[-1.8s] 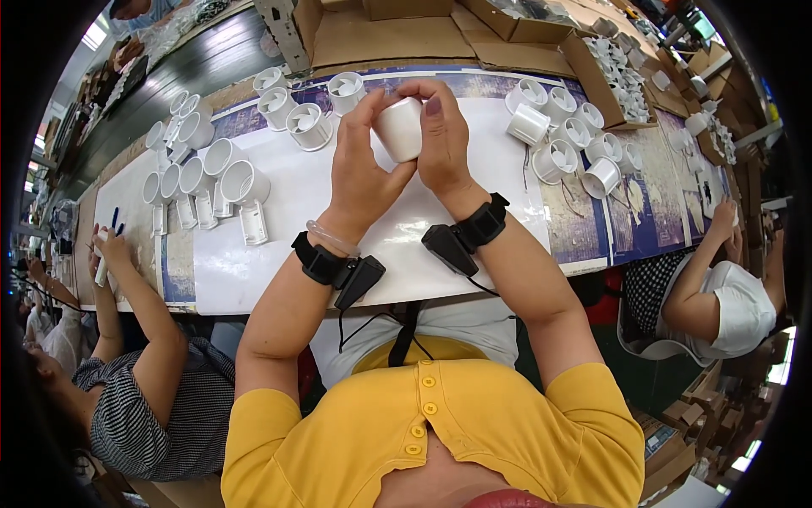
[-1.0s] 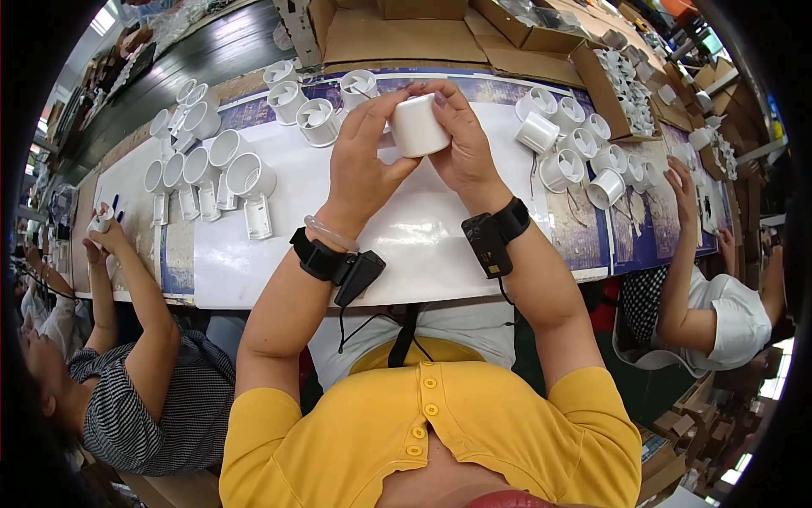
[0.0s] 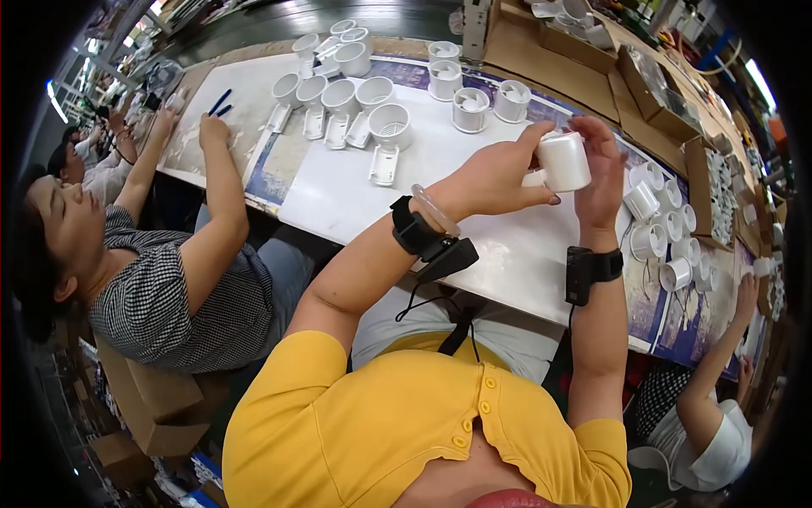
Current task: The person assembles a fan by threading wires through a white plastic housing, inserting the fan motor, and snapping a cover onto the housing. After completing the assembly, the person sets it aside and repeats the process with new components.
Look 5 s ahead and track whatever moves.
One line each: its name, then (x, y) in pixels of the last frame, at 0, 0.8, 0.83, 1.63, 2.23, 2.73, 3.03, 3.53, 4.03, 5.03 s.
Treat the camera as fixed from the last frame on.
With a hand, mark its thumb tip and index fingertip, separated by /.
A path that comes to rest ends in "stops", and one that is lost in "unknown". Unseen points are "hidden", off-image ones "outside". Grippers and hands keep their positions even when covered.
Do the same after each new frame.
white fan housing with handle: (563, 163) (244, 107) (249, 102) hidden hidden hidden hidden hidden hidden hidden
white fan motor with wires: hidden hidden hidden hidden hidden (636, 212) (583, 182) (548, 176) (547, 169) (654, 209)
bunch of white fan motors: (662, 229) (662, 229) (662, 229) (662, 229) (646, 208) (593, 159) (523, 121) (478, 99) (479, 94) (481, 93)
left hand: (546, 202)/(538, 129) (265, 117)/(236, 101) (274, 111)/(244, 92) (574, 241)/(598, 199) (644, 278)/(676, 250) (585, 203)/(592, 179) (523, 162)/(528, 134) (456, 127)/(457, 98) (457, 142)/(463, 109) (392, 193)/(379, 169)
right hand: (614, 146)/(577, 126) (630, 137)/(595, 119) (628, 136)/(594, 120) (723, 270)/(728, 271) (687, 220)/(685, 212) (642, 156)/(643, 144) (566, 123)/(578, 101) (510, 102)/(522, 76) (540, 183)/(557, 145) (645, 202)/(664, 193)

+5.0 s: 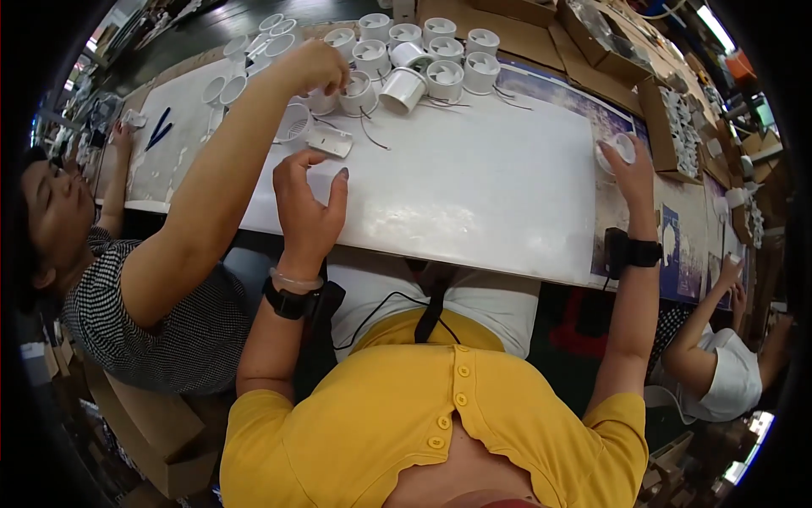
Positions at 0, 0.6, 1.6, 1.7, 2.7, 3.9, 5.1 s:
white fan housing with handle: (293, 124) (334, 147) (444, 123) (444, 123) (452, 96) (447, 93) (459, 102)
white fan motor with wires: (617, 154) (502, 97) (509, 115) (513, 111) (536, 85) (505, 122) (487, 156)
left hand: (343, 176)/(326, 155) (343, 170)/(336, 160) (447, 162)/(433, 108) (445, 161)/(432, 107) (457, 135)/(449, 96) (435, 127)/(452, 88) (454, 125)/(449, 103)
right hand: (605, 147)/(625, 137) (479, 106)/(501, 77) (470, 162)/(473, 126) (451, 173)/(462, 141) (554, 87)/(538, 70) (494, 161)/(513, 92) (482, 116)/(484, 106)

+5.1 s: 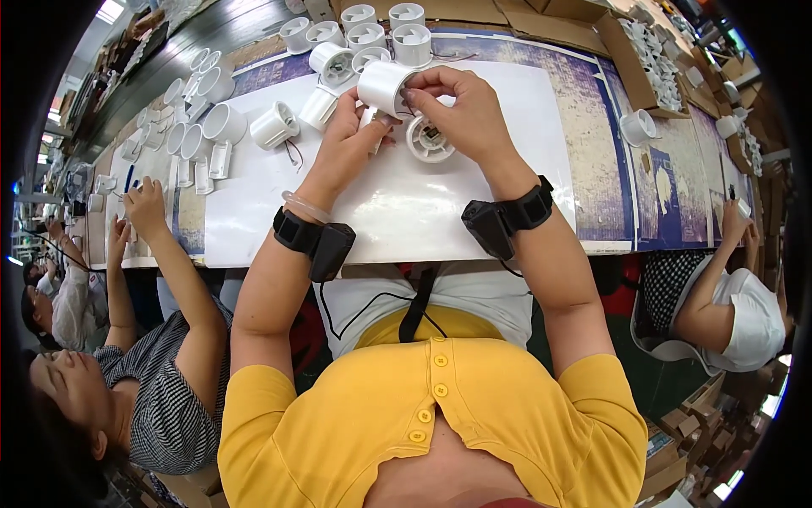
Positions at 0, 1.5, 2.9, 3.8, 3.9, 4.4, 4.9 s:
white fan housing with handle: (386, 88) (389, 89) (403, 90) (409, 79) (411, 80) stops
white fan motor with wires: (430, 137) (410, 145) (418, 148) (430, 141) (432, 140) (442, 137) (442, 139)
left hand: (385, 114)/(378, 92) (378, 120)/(377, 85) (388, 116)/(387, 92) (403, 115)/(398, 87) (405, 115)/(398, 86) (407, 115)/(398, 86) (412, 115)/(399, 87)
right hand: (411, 96)/(413, 84) (406, 111)/(399, 97) (414, 118)/(409, 107) (427, 106)/(422, 102) (429, 105)/(425, 101) (439, 105)/(435, 97) (440, 103)/(436, 98)

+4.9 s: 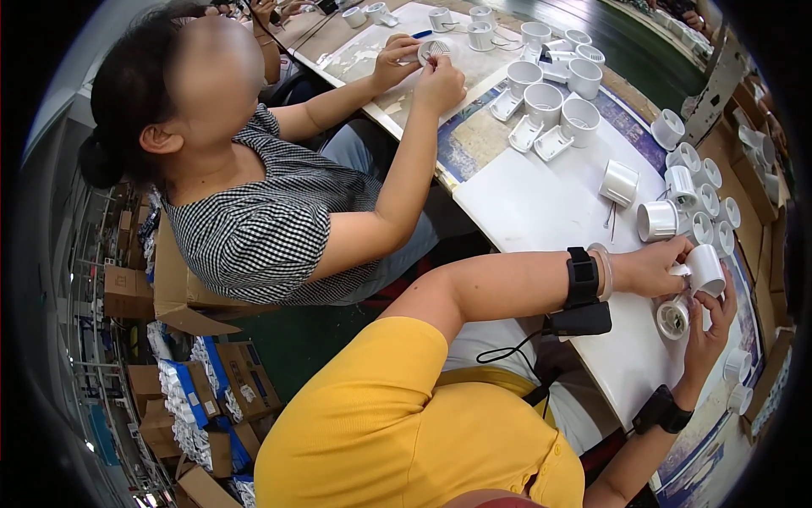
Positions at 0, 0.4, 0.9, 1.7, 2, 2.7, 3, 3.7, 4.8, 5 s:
white fan housing with handle: (704, 271) (705, 270) (705, 236) (700, 286) (691, 303) (687, 293) (692, 300) (696, 298) (699, 286) (700, 293)
white fan motor with wires: (672, 317) (674, 317) (689, 288) (708, 325) (704, 319) (709, 307) (712, 312) (712, 305) (711, 289) (712, 295)
left hand: (683, 290)/(691, 259) (684, 290)/(693, 259) (684, 254)/(692, 225) (684, 298)/(692, 271) (676, 310)/(685, 281) (677, 304)/(680, 281) (676, 307)/(679, 281) (676, 305)/(683, 290) (671, 301)/(672, 294) (672, 307)/(674, 297)
right hand: (696, 300)/(698, 293) (702, 302)/(707, 295) (672, 322)/(711, 276) (716, 329)/(729, 307) (725, 313)/(725, 297) (702, 315)/(725, 284) (708, 319)/(728, 288) (707, 311)/(728, 281) (704, 301)/(716, 269) (704, 304)/(717, 274)

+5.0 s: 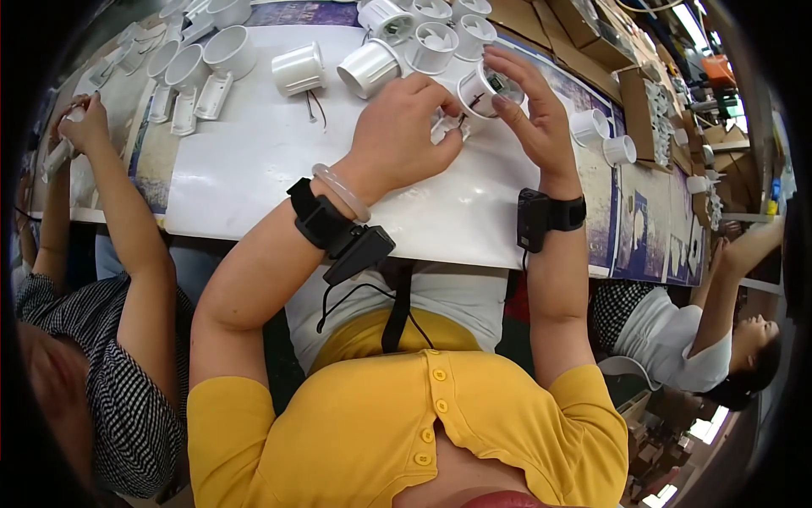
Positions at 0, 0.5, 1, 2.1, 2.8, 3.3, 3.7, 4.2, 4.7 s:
white fan housing with handle: (480, 94) (480, 93) (478, 94) (493, 103) (478, 105) (476, 104) (448, 87) (441, 77) (458, 105)
white fan motor with wires: (496, 85) (494, 84) (492, 85) (505, 86) hidden hidden (460, 66) (450, 59) (468, 86)
left hand: (456, 130)/(451, 119) (454, 127)/(445, 120) (449, 129)/(445, 124) (474, 62)/(484, 79) (467, 72)/(483, 96) (461, 62)/(478, 76) (440, 42)/(452, 50) (460, 57)/(440, 42) (469, 70)/(462, 77)
right hand: (494, 99)/(487, 63) (488, 102)/(483, 61) (485, 107)/(478, 72) (521, 108)/(483, 64) (486, 82)/(456, 68) (491, 76)/(461, 65) (565, 122)/(509, 119) (477, 114)/(486, 107) (506, 92)/(496, 83)

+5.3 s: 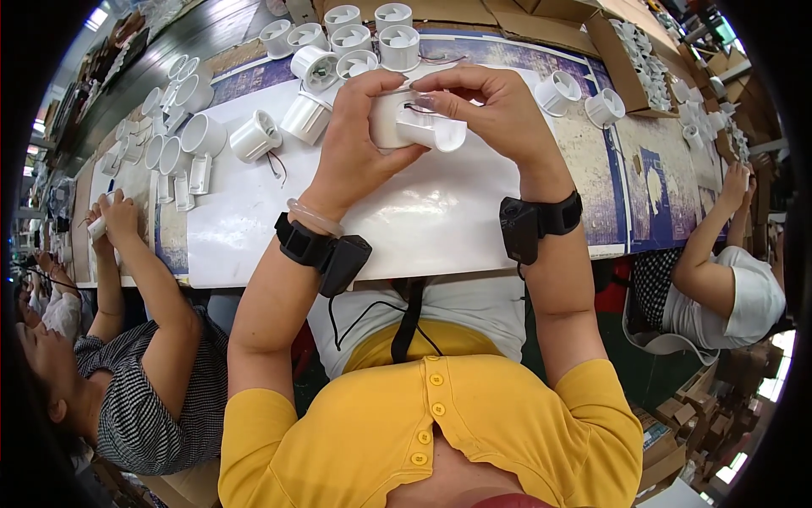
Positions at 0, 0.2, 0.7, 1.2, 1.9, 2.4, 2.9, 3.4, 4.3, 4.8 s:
white fan housing with handle: (397, 119) (398, 117) (399, 124) (413, 136) (406, 135) (402, 134) (397, 126) (411, 124) (410, 131) (410, 132)
left hand: (424, 144)/(400, 84) (419, 141)/(406, 85) (414, 143)/(408, 89) (432, 168)/(418, 111) (423, 162)/(417, 112) (423, 165)/(407, 98) (427, 162)/(402, 89) (430, 164)/(406, 83) (435, 159)/(375, 61) (431, 156)/(371, 62)
right hand: (428, 99)/(417, 88) (431, 109)/(428, 104) (422, 106)/(430, 95) (425, 92)/(430, 98) (430, 100)/(437, 125) (430, 78)/(432, 100) (417, 104)/(400, 93) (420, 87)/(399, 83) (407, 91)/(383, 102) (404, 98)/(381, 106)

